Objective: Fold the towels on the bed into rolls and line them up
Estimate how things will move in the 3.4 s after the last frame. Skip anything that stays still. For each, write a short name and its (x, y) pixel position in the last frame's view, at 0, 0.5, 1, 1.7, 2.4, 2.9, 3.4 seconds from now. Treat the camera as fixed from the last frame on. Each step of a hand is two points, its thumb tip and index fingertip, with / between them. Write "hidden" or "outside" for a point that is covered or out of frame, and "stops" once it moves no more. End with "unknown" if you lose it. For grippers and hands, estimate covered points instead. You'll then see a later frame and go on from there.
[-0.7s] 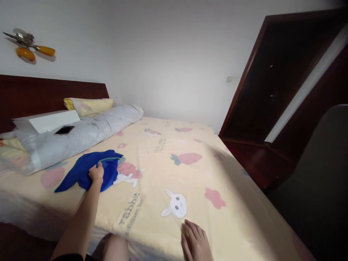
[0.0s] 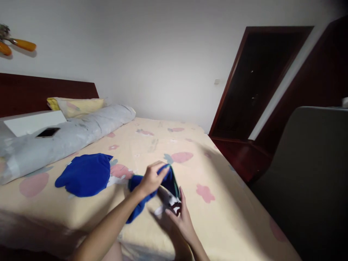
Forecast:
blue towel with green trim: (154, 188) (163, 189) (179, 174) (173, 207) (174, 208) (173, 207) (173, 200)
left hand: (165, 165)/(166, 169) (160, 157)/(160, 158) (161, 146)/(159, 152) (166, 176)/(167, 169) (180, 183)/(181, 186) (176, 183)/(176, 186) (130, 175)/(132, 176)
right hand: (170, 207)/(178, 190) (185, 184)/(190, 186) (204, 166)/(210, 172) (188, 184)/(188, 175) (186, 187)/(184, 187) (195, 195)/(191, 193) (221, 196)/(218, 195)

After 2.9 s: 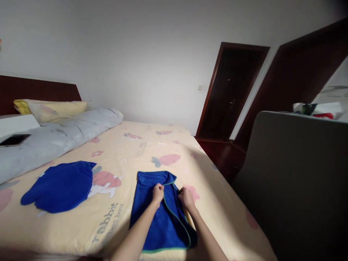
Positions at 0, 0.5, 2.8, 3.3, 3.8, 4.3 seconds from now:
blue towel with green trim: (162, 211) (161, 204) (164, 196) (164, 198) (163, 200) (162, 203)
left hand: (163, 186)/(164, 189) (115, 182)/(117, 183) (117, 202)/(114, 203) unknown
right hand: (182, 196)/(178, 195) (206, 195)/(203, 194) (199, 216)/(198, 208) unknown

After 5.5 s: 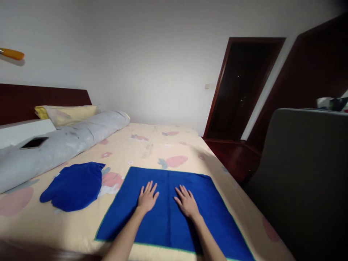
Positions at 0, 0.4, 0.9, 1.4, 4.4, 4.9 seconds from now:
blue towel with green trim: (170, 207) (170, 207) (170, 207) (170, 207) (170, 207) (169, 195)
left hand: (156, 193)/(156, 184) (134, 188)/(134, 180) (146, 191)/(145, 182) (146, 191)/(145, 183) (172, 176)/(171, 172) (172, 170)/(170, 169)
right hand: (176, 198)/(177, 188) (209, 196)/(211, 190) (201, 181)/(204, 178) (201, 180)/(204, 176) unknown

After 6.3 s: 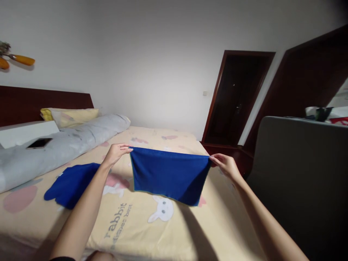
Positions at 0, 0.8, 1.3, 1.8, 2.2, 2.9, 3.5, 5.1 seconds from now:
blue towel with green trim: (169, 174) (166, 160) (162, 191) (162, 207) stops
left hand: (134, 150)/(132, 147) (135, 139)/(134, 140) (128, 204)/(127, 206) (118, 232)/(119, 232) (158, 220)/(159, 205) (158, 201)/(159, 191) (157, 189)/(158, 181) (121, 233)/(123, 218)
right hand: (208, 157)/(209, 159) (200, 144)/(201, 145) (199, 202)/(200, 206) (201, 237)/(201, 237) (163, 224)/(163, 208) (163, 206)/(164, 195) (161, 192)/(160, 184) (197, 230)/(198, 212)

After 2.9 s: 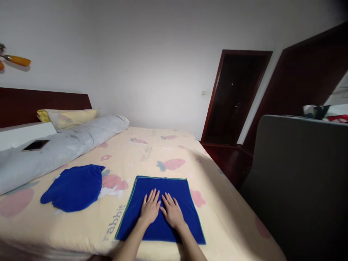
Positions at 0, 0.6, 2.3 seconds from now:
left hand: (158, 202)/(159, 191) (157, 189)/(158, 181) (120, 235)/(122, 219)
right hand: (162, 206)/(163, 195) (160, 192)/(160, 184) (197, 231)/(197, 212)

